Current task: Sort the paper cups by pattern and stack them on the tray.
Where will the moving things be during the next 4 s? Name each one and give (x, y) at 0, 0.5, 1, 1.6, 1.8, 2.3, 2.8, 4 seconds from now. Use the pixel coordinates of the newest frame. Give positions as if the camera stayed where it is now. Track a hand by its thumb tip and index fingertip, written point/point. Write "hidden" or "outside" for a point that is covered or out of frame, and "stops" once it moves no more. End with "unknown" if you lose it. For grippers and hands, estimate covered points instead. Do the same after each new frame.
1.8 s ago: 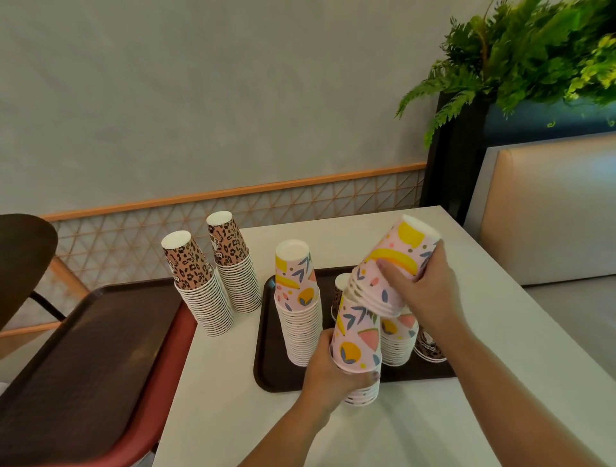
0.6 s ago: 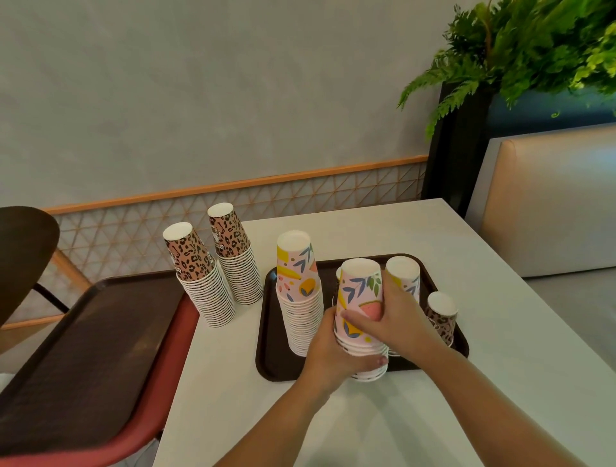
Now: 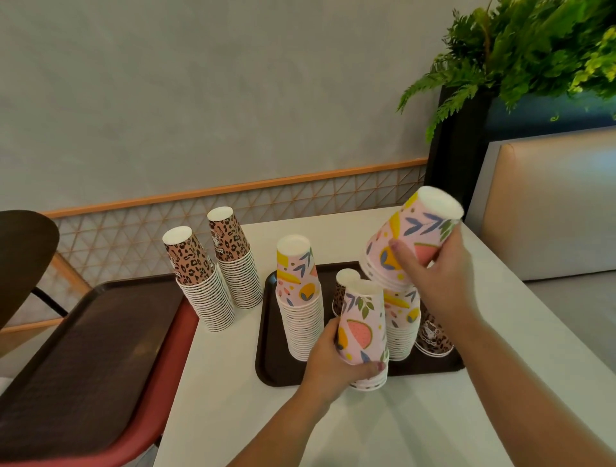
stack of pink fruit-print paper cups: (363, 335) (360, 331) (362, 310) (368, 324) (365, 310) (367, 292) (417, 211) (402, 265)
left hand: (386, 367)/(359, 323) (382, 364)/(354, 319) (384, 344)/(357, 296) (391, 358)/(359, 304) (387, 352)/(357, 306) (393, 336)/(360, 288) (438, 254)/(406, 205) (359, 298)/(338, 270)
right hand: (391, 243)/(415, 217) (384, 282)/(412, 254) (341, 299)/(364, 245) (374, 243)/(400, 219) (396, 222)/(433, 194) (399, 251)/(432, 220) (396, 229)/(418, 192) (385, 246)/(394, 216)

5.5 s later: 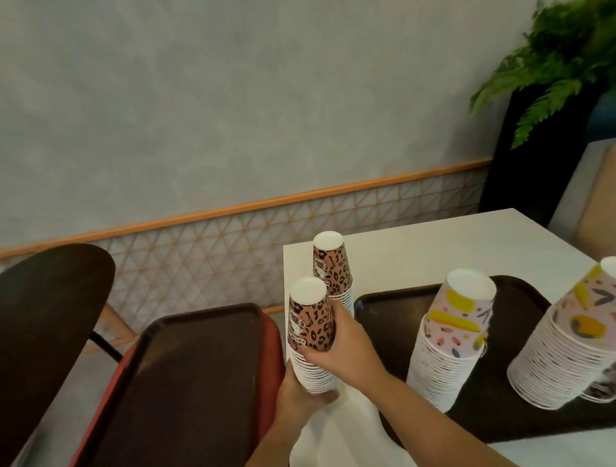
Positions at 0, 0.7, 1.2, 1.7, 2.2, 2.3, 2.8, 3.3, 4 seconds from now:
stack of leopard-print paper cups: (312, 335) (442, 379) (490, 374) (454, 371) (426, 352) (426, 352) (438, 351) (508, 373) (466, 373)
left hand: (340, 394)/(307, 350) outside/(406, 395) outside/(443, 387) (500, 457)/(436, 381) (467, 435)/(417, 375) (479, 440)/(417, 374) (487, 441)/(432, 375) outside/(471, 385) (521, 464)/(457, 393)
right hand: (294, 350)/(314, 297) (440, 380)/(451, 305) (501, 335)/(508, 281) (583, 238)/(550, 225) (482, 257)/(511, 229) (471, 282)/(496, 256) (526, 264)/(538, 242) (548, 365)/(511, 286) outside

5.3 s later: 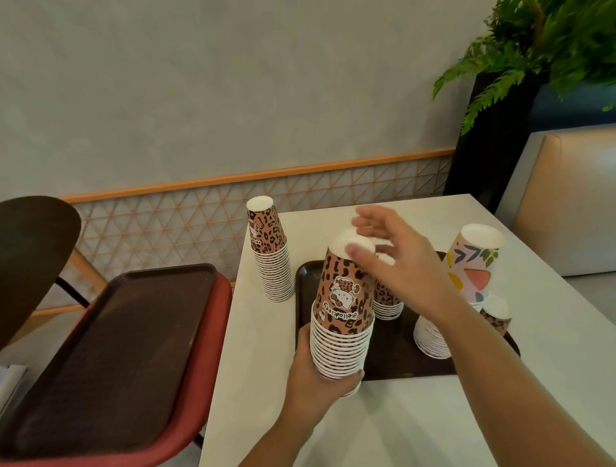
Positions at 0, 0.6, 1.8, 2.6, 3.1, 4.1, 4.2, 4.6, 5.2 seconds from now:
stack of leopard-print paper cups: (344, 310) (343, 307) (333, 306) (337, 294) (339, 321) (333, 301) (333, 301) (340, 298) (344, 295)
left hand: (369, 375)/(332, 321) (368, 373)/(333, 318) (361, 365)/(324, 315) (372, 359)/(329, 299) (373, 362)/(331, 303) (362, 355)/(326, 304) (362, 353)/(325, 303) (368, 354)/(330, 300) (376, 358)/(338, 296)
right hand: (349, 248)/(351, 206) (331, 271)/(345, 219) (381, 249)/(409, 225) (321, 286)/(344, 222) (333, 264)/(351, 220) (385, 228)/(418, 205) (385, 244)/(415, 221) (394, 221)/(416, 198) (332, 292)/(350, 244)

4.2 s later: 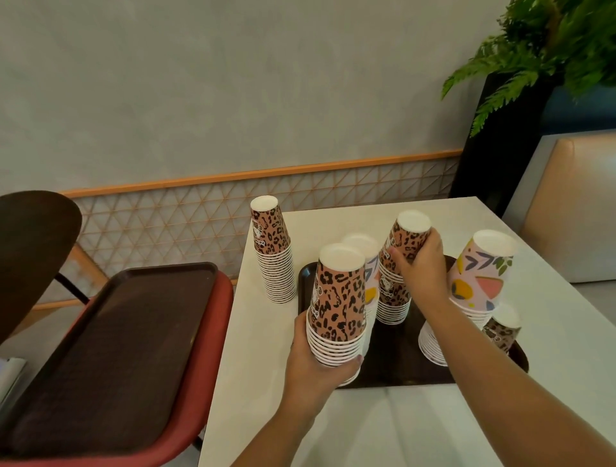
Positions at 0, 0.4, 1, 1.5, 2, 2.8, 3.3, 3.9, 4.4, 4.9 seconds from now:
stack of leopard-print paper cups: (338, 306) (345, 304) (351, 302) (348, 314) (341, 307) (340, 294) (343, 315) (338, 300) (333, 292) (325, 278)
left hand: (368, 362)/(330, 308) (374, 363)/(336, 306) (384, 368)/(344, 302) (380, 375)/(341, 315) (374, 366)/(334, 305) (377, 355)/(330, 288) (375, 352)/(334, 296) (369, 348)/(328, 292) (365, 340)/(325, 286) (362, 338)/(322, 275)
right hand: (392, 248)/(423, 225) (403, 226)/(427, 202) (339, 299)/(359, 250) (408, 203)/(430, 182) (389, 245)/(421, 220) (317, 295)/(337, 231) (369, 225)/(394, 184) (396, 217)/(434, 189) (384, 201)/(414, 168) (301, 276)/(318, 214)

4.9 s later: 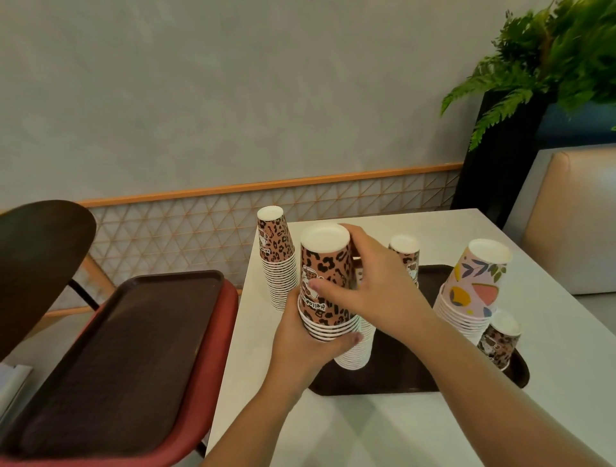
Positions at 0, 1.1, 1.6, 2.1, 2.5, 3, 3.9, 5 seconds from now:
stack of leopard-print paper cups: (327, 282) (327, 286) (329, 281) (331, 276) (339, 290) (335, 285) (391, 232) (405, 249)
left hand: (363, 340)/(325, 280) (363, 334)/(321, 285) (361, 326)/(325, 278) (366, 332)/(322, 274) (364, 334)/(324, 280) (361, 329)/(324, 282) (425, 280)/(383, 231) (404, 240)/(391, 224)
right hand: (305, 279)/(321, 222) (394, 240)/(422, 212) (323, 270)/(338, 203) (313, 291)/(329, 236) (382, 181)/(407, 158) (390, 220)/(424, 191) (390, 218)/(389, 167) (402, 233)/(408, 207)

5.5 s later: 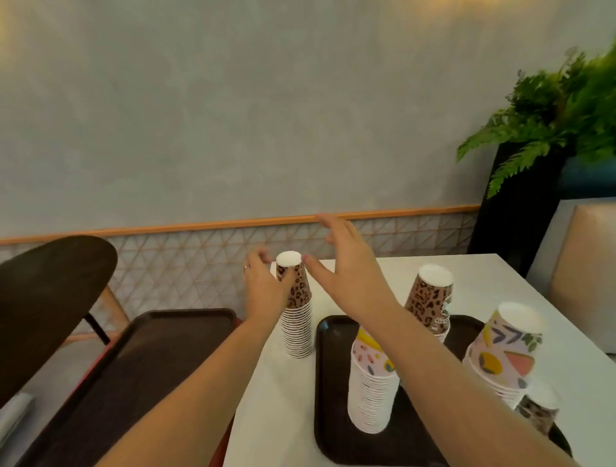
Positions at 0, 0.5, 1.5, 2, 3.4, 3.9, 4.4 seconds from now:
stack of leopard-print paper cups: (295, 304) (284, 301) (288, 313) (274, 303) outside outside (549, 430)
left hand: (297, 262)/(273, 248) (292, 315)/(274, 279) (284, 356)/(278, 326) (274, 363)/(265, 325) outside outside/(468, 455) outside/(493, 430)
right hand: (307, 250)/(317, 206) (270, 285)/(299, 253) (269, 305)/(296, 286) (253, 299)/(280, 276) outside/(576, 436) (536, 435)/(566, 365) (547, 387)/(557, 332)

